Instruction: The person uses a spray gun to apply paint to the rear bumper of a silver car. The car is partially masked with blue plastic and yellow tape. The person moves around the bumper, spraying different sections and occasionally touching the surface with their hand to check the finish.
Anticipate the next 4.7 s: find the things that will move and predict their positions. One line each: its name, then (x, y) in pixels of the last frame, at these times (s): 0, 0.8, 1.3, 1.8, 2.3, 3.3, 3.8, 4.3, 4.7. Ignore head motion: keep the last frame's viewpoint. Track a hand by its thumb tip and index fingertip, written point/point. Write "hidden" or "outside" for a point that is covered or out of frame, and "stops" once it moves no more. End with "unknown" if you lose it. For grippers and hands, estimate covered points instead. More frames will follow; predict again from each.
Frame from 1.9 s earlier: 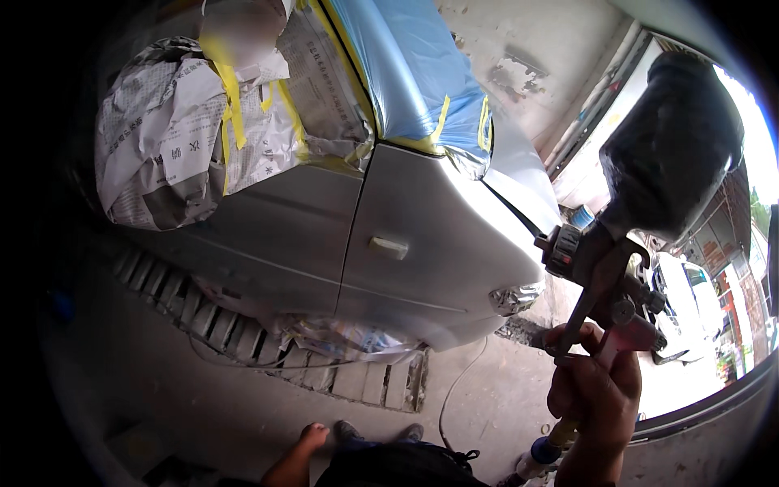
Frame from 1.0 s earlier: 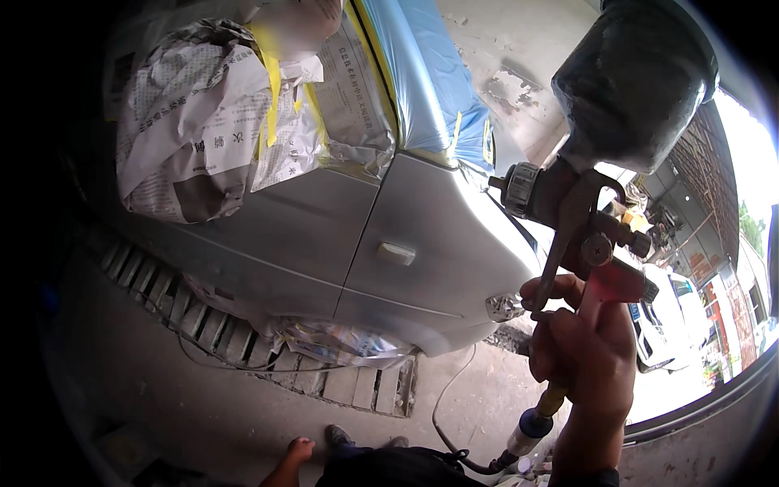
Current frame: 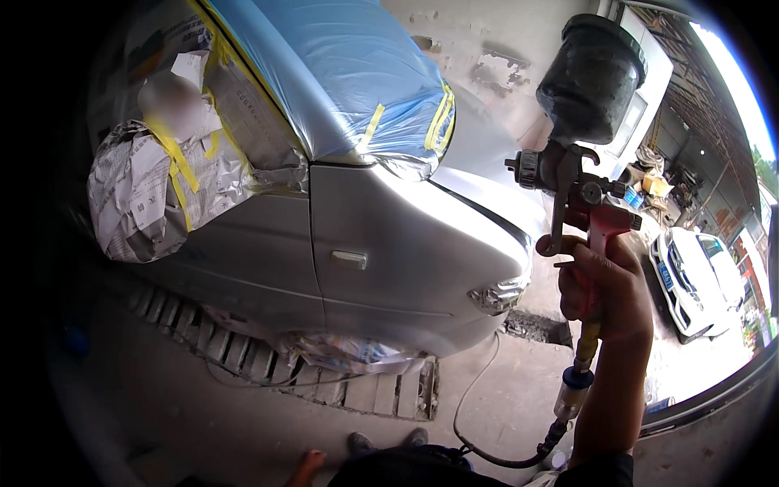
paint spray gun with black cup: (582, 146) (643, 327) (618, 335) (616, 360) (608, 379) (501, 447) (454, 429) (553, 426) (426, 454)
left hand: (326, 454)/(322, 453) (333, 449)/(327, 448) (334, 484)/(330, 483) (335, 479)/(331, 479) (309, 474)/(309, 475) unknown
right hand: (586, 248)/(569, 215) (611, 376)/(612, 366) (595, 380)/(586, 378) (576, 395)/(570, 388) (557, 409)/(563, 395) (449, 439)/(452, 430) (402, 440)/(403, 429) (504, 424)/(504, 421) (416, 453)/(416, 447)

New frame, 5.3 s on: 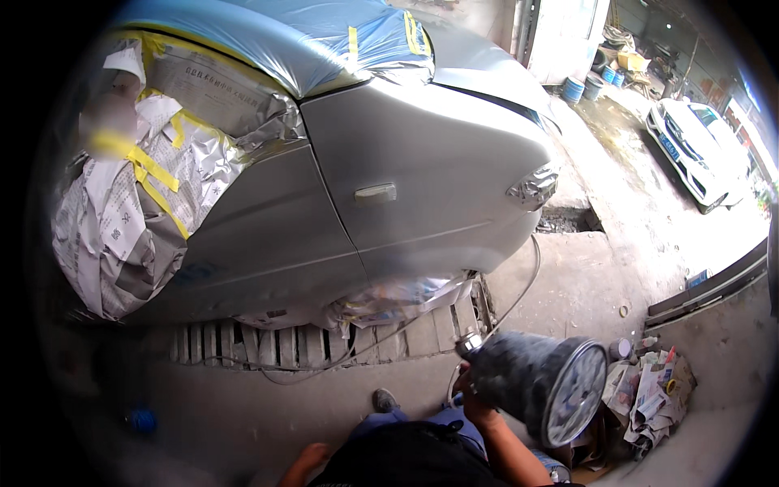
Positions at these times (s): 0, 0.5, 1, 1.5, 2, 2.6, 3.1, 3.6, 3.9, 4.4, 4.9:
paint spray gun with black cup: (517, 377) (558, 408) (535, 360) (580, 350) (511, 396) (447, 398) (587, 365) (502, 350) (616, 332) (474, 367) (594, 322)
left hand: (328, 450)/(330, 451) (307, 434)/(312, 435) (310, 433)/(316, 431) (325, 442)/(330, 441) (314, 441)/(317, 446) (305, 429)/(310, 428) (315, 451)/(320, 450) (312, 438)/(317, 435) (315, 443)/(321, 442) (326, 441)/(329, 438) (333, 451)/(335, 449)
right hand: (464, 376)/(464, 373) (492, 399)/(492, 387) (475, 378)/(478, 369) (522, 356)/(520, 350) (430, 386)/(434, 379) (427, 404)/(427, 394) (539, 368)/(536, 361) (462, 373)/(463, 366) (574, 336)/(569, 337) (470, 384)/(470, 376) (555, 338)/(552, 343)

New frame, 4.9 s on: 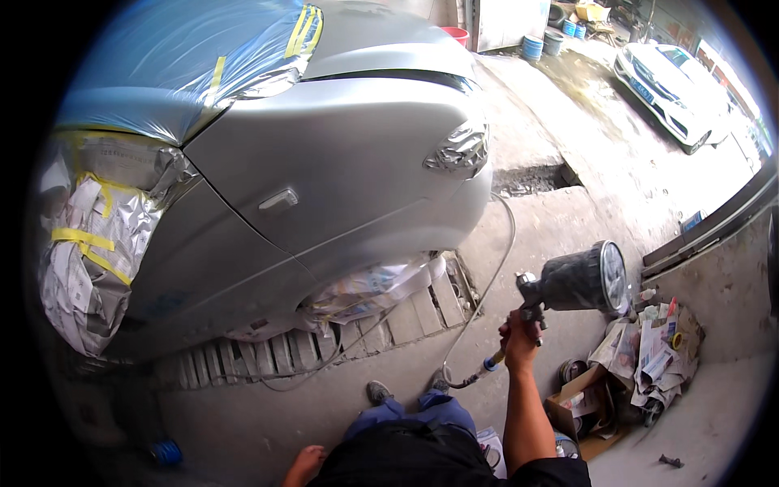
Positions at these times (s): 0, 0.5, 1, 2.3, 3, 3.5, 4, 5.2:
paint spray gun with black cup: (557, 290) (535, 291) (459, 341) (524, 330) (501, 342) (417, 393) (423, 388) (299, 374)
left hand: (319, 449)/(323, 447) (321, 443)/(325, 440) (325, 454)/(328, 451) (358, 481)/(347, 468) (353, 478)/(339, 470) (341, 472)/(328, 462) (331, 459)/(318, 448) (338, 476)/(335, 472)
right hand: (513, 314)/(512, 319) (498, 321)/(500, 318) (432, 367)/(430, 362) (482, 343)/(481, 341) (460, 352)/(460, 350) (390, 389)/(389, 383) (386, 382)/(391, 374) (319, 384)/(313, 371)

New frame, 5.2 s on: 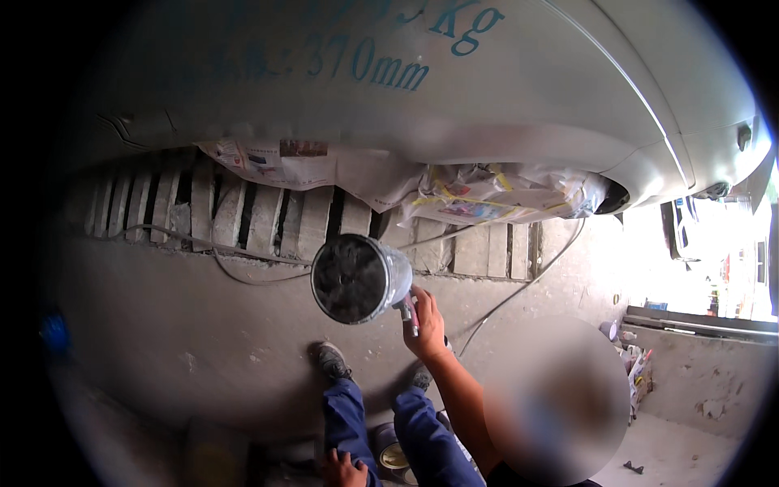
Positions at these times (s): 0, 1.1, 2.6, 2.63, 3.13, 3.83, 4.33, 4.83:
paint spray gun with black cup: (371, 282) (506, 362) (612, 354) (637, 359) (623, 362) (653, 337) (659, 336) (685, 343)
left hand: (363, 464)/(349, 454) (366, 463)/(347, 450) (358, 446)/(343, 433) (358, 446)/(344, 433) (360, 442)/(345, 429) (376, 434)/(361, 421) (396, 417)/(385, 406) (389, 429)/(380, 422)
right hand: (414, 313)/(419, 288) (475, 370)/(487, 351) (558, 363)/(555, 355) (579, 363)/(577, 353) (570, 368)/(569, 350) (608, 350)/(608, 340) (635, 344)/(631, 331) (665, 337)/(658, 334)

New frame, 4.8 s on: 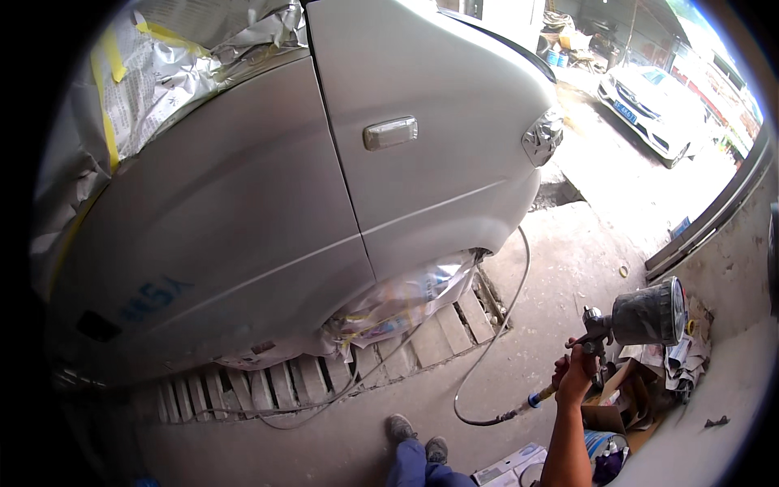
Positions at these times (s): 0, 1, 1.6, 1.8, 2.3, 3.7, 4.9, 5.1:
paint spray gun with black cup: (621, 326) (542, 338) (422, 326) (399, 331) (452, 342) (517, 343) (511, 328) (514, 344)
left hand: outside (375, 443)/(375, 438) (372, 404)/(371, 400) (373, 403)/(371, 400) (374, 394)/(372, 391) (398, 368)/(395, 368) (391, 375)/(393, 370) (387, 401)/(386, 398)
right hand: (575, 345)/(570, 344) (504, 352)/(509, 341) (404, 364)/(405, 359) (401, 365)/(403, 361) (425, 367)/(423, 367) (479, 344)/(483, 339) (474, 342)/(476, 336) (475, 360)/(477, 350)

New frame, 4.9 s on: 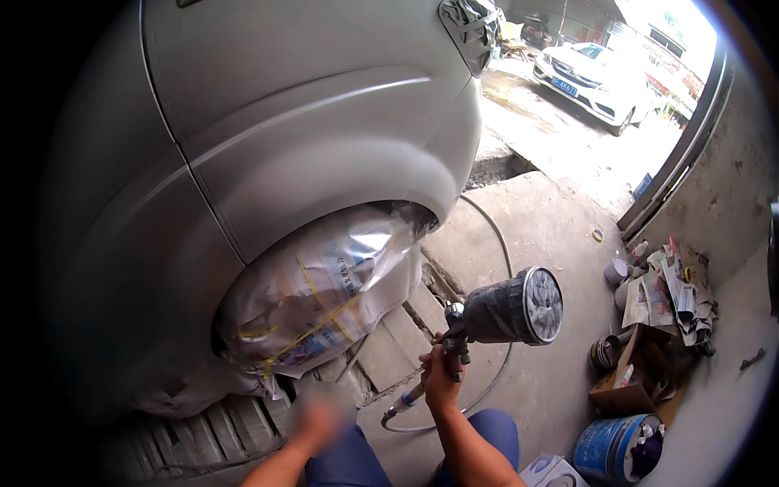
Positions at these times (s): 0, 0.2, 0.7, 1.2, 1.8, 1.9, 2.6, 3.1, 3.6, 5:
paint spray gun with black cup: (489, 317) (501, 337) (509, 379) (641, 262) (677, 140) (667, 156) (603, 249) (592, 241) (593, 236) (587, 247)
left hand: (335, 410)/(336, 403) (336, 446)/(335, 441) outside (511, 478)/(494, 455) (563, 413)/(553, 396) (545, 406)/(530, 392) (457, 216)/(464, 172) (448, 204)/(462, 161) unknown
right hand: (438, 347)/(439, 338) (442, 376)/(442, 359) (475, 446)/(467, 432) (624, 299)/(610, 295) (658, 177)/(641, 179) (649, 189)/(629, 193) (588, 275)/(586, 276) (578, 270)/(576, 273) (577, 266)/(571, 264) (577, 277)/(573, 277)

